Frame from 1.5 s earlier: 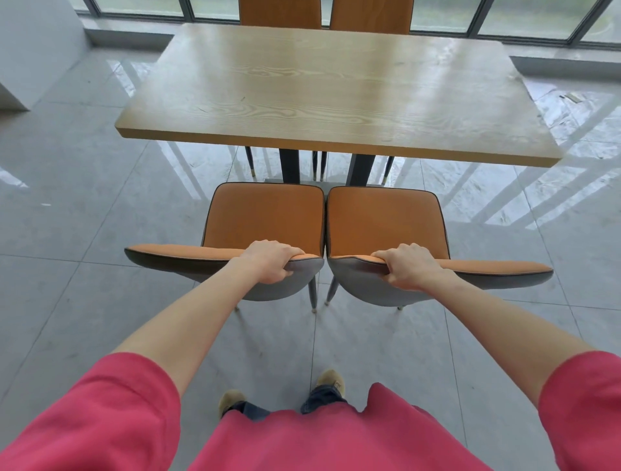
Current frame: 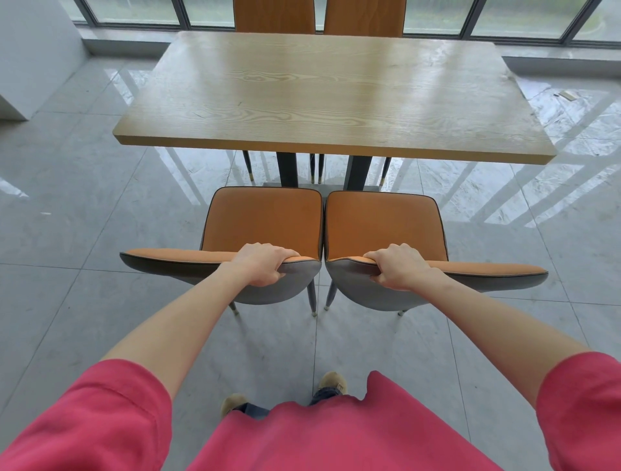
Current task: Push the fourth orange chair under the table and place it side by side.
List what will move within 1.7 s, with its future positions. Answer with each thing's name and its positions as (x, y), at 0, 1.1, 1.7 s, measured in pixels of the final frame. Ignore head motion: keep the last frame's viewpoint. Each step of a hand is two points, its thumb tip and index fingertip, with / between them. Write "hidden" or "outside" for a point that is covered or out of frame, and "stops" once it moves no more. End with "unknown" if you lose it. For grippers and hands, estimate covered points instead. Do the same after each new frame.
left hand: (284, 265)/(302, 255) (290, 282)/(295, 255) (280, 277)/(286, 275)
right hand: (372, 270)/(367, 266) (354, 287)/(353, 255) (366, 279)/(363, 273)

